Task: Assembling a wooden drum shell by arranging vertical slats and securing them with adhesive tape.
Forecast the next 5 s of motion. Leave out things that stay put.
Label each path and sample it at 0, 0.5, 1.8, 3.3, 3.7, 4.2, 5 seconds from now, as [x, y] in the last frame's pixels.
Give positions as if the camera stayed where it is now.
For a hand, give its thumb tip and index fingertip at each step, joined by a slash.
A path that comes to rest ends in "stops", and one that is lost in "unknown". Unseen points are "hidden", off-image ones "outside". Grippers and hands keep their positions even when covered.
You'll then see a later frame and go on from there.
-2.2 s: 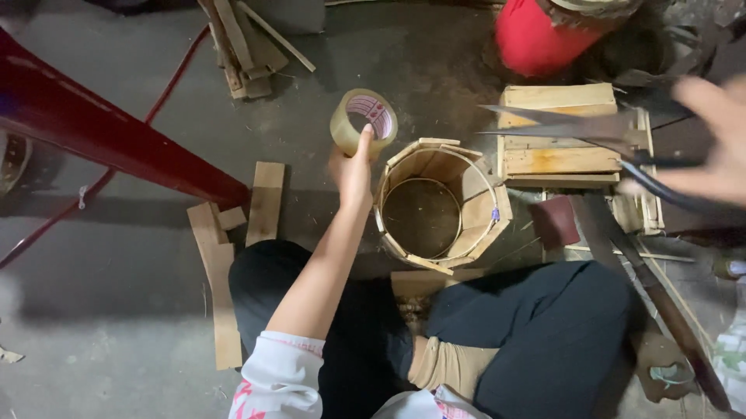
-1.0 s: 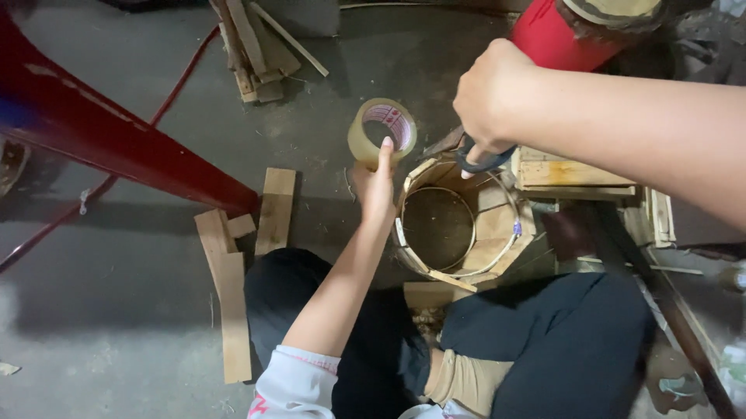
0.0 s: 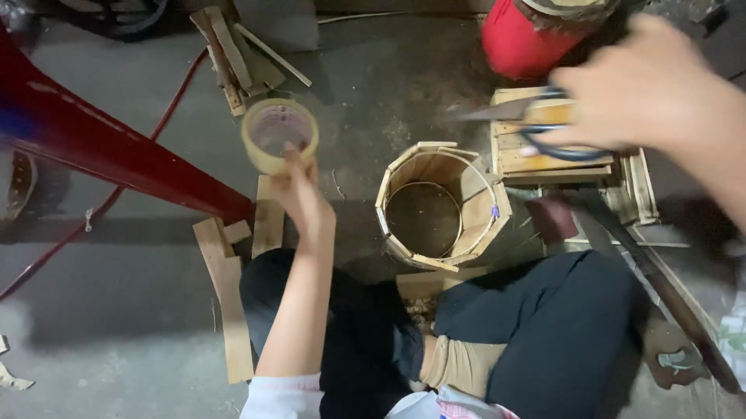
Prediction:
roll of clear tape: [280, 135] [564, 261] [569, 360] [578, 363] stops
black-handled scissors: [539, 120] [652, 355] hidden hidden hidden hidden hidden
wooden slat drum shell: [441, 207] [441, 207] [441, 207] [431, 206] [423, 197] [431, 197] [434, 196]
left hand: [291, 151]/[294, 144] [517, 282]/[522, 283] [546, 348]/[540, 319] [386, 187]/[373, 176] [386, 196]/[364, 170] [377, 164]/[364, 146] [398, 173]/[359, 142]
right hand: [549, 144]/[590, 94] [633, 357]/[664, 372] [486, 193]/[512, 161] [477, 175]/[492, 155] [470, 173]/[479, 162] [485, 156]/[489, 135] [478, 176]/[496, 140]

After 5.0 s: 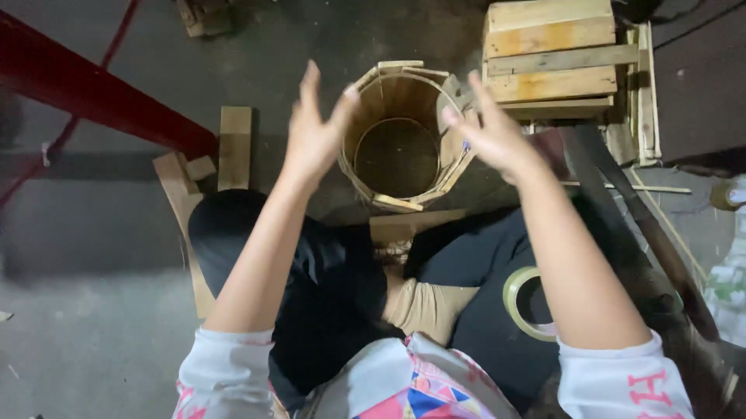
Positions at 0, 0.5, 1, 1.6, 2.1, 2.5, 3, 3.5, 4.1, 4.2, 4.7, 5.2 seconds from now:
wooden slat drum shell: [404, 137] [400, 135] [400, 123] [400, 123] [407, 148] [409, 91] [395, 118] [389, 134] [394, 129] [390, 130] [373, 133] [369, 129]
left hand: [357, 106]/[317, 74] [349, 126]/[324, 92] [444, 162]/[418, 122] [320, 139]/[339, 166] [345, 137]/[371, 163] [333, 109]/[331, 100] [341, 165]/[307, 58] [311, 121]/[305, 102] [452, 162]/[429, 136] [455, 178]/[433, 150] [419, 182]/[415, 164] [387, 170]/[383, 157]
right hand: [450, 112]/[474, 72] [446, 109]/[461, 91] [417, 95]/[436, 43] [470, 70]/[462, 117] [464, 116]/[461, 141] [491, 63]/[467, 80] [459, 174]/[449, 109] [471, 98]/[457, 84] [501, 87]/[450, 94] [509, 96]/[466, 107] [447, 144]/[438, 156] [448, 125]/[444, 143]

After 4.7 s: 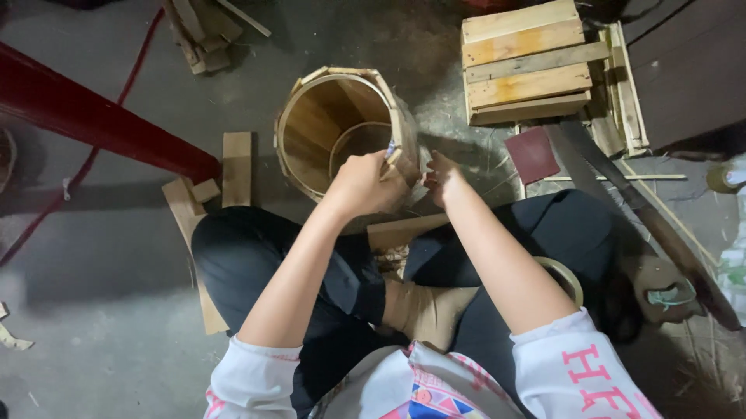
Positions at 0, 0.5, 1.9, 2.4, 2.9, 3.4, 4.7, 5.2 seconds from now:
wooden slat drum shell: [347, 140] [345, 136] [378, 164] [379, 163] [380, 164] [380, 160] [381, 165] [372, 176]
left hand: [392, 183]/[391, 167] [359, 173]/[357, 160] [353, 172]/[350, 171] [354, 174]/[352, 171] [341, 170]/[348, 163] [339, 170]/[339, 163] [336, 178]/[333, 162] [319, 199]/[320, 174]
right hand: [433, 150]/[427, 162] [422, 129]/[423, 147] [376, 146]/[378, 151] [381, 142]/[378, 146] [380, 148]/[378, 145] [391, 148]/[386, 137] [613, 339]/[629, 336] [608, 287]/[593, 295]

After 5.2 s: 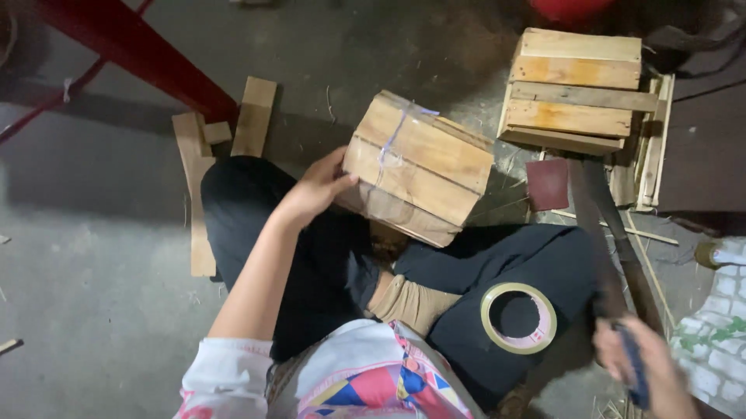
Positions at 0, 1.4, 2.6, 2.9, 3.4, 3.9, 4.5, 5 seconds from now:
black-handled scissors: [618, 320] [442, 243] [451, 255] [452, 255] [445, 250] [451, 241] [510, 270] [628, 303]
left hand: [354, 180]/[359, 153] [381, 179]/[402, 185] [449, 97]/[440, 88] [397, 188]/[409, 192] [406, 205]/[418, 209] [399, 202]/[405, 201] [395, 207]/[414, 205] [416, 196]/[430, 185]
right hand: [615, 325]/[596, 329] [445, 267]/[477, 237] [457, 279]/[485, 243] [456, 275]/[480, 243] [455, 267]/[477, 232] [458, 266]/[478, 231] [511, 298]/[557, 266] [617, 304]/[668, 310]

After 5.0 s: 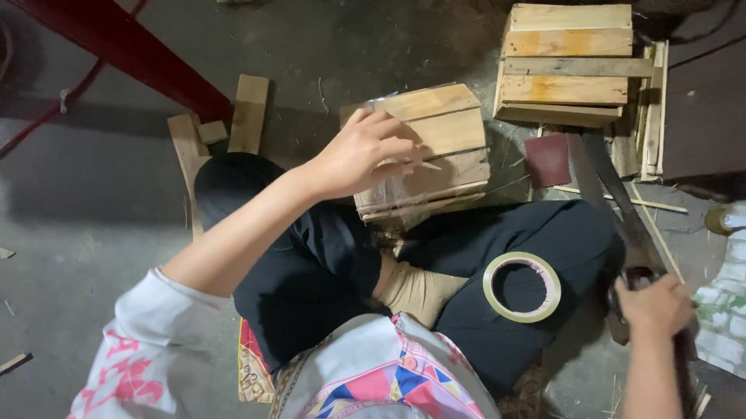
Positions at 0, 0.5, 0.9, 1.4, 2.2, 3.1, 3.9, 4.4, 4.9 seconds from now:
short scrap of clear tape: hidden [416, 220] [398, 216] [551, 113] hidden hidden hidden hidden hidden
strip of clear tape: hidden hidden hidden [383, 201] [368, 205] [420, 202] [436, 159] [435, 158] [440, 152]
left hand: [405, 174]/[418, 161] [430, 170]/[423, 169] [367, 179]/[343, 169] [366, 194]/[371, 192] [356, 182]/[368, 175] [377, 201]/[375, 188] [376, 190]/[376, 188] [382, 174]/[377, 170] [385, 177]/[382, 175]
right hand: [624, 278]/[678, 281] [468, 228]/[496, 215] [410, 218]/[414, 214] [557, 98]/[557, 93] [379, 194]/[374, 192] [423, 185]/[422, 187] [455, 164]/[475, 147] [455, 134]/[477, 133] [458, 122]/[478, 121]

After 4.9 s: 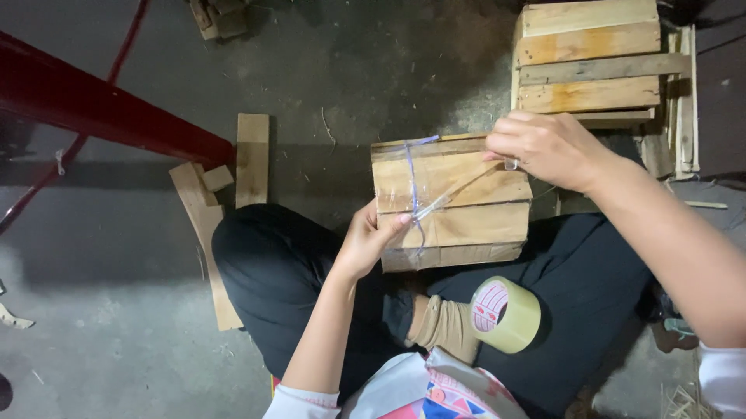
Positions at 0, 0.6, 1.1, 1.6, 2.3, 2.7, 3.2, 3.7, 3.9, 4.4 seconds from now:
wooden slat drum shell: [451, 203] [448, 203] [432, 190] [422, 193] [448, 214] [435, 207] [444, 197] [444, 225] [460, 219] [440, 223]
strip of clear tape: [464, 185] [443, 271] [528, 264] hidden hidden hidden hidden hidden hidden hidden
long strip of clear tape: hidden hidden [416, 236] [411, 250] [520, 156] [505, 133] [571, 159] [519, 201] [526, 145] [475, 268]
left hand: [409, 221]/[404, 216] [401, 198]/[403, 197] [396, 215]/[389, 201] [385, 219]/[379, 213] [380, 225]/[375, 227] [372, 218]/[369, 229] [398, 171]/[398, 150] [402, 202]/[400, 203] [415, 208]/[412, 206] [409, 173]/[392, 191]
right hand: [485, 159]/[506, 154] [458, 327]/[460, 329] [504, 188]/[516, 182] [416, 272]/[434, 256] [604, 119]/[597, 122] [600, 103]/[611, 106] [616, 170]/[613, 188] [568, 201]/[580, 218] [600, 110]/[607, 120] [498, 363]/[520, 362]

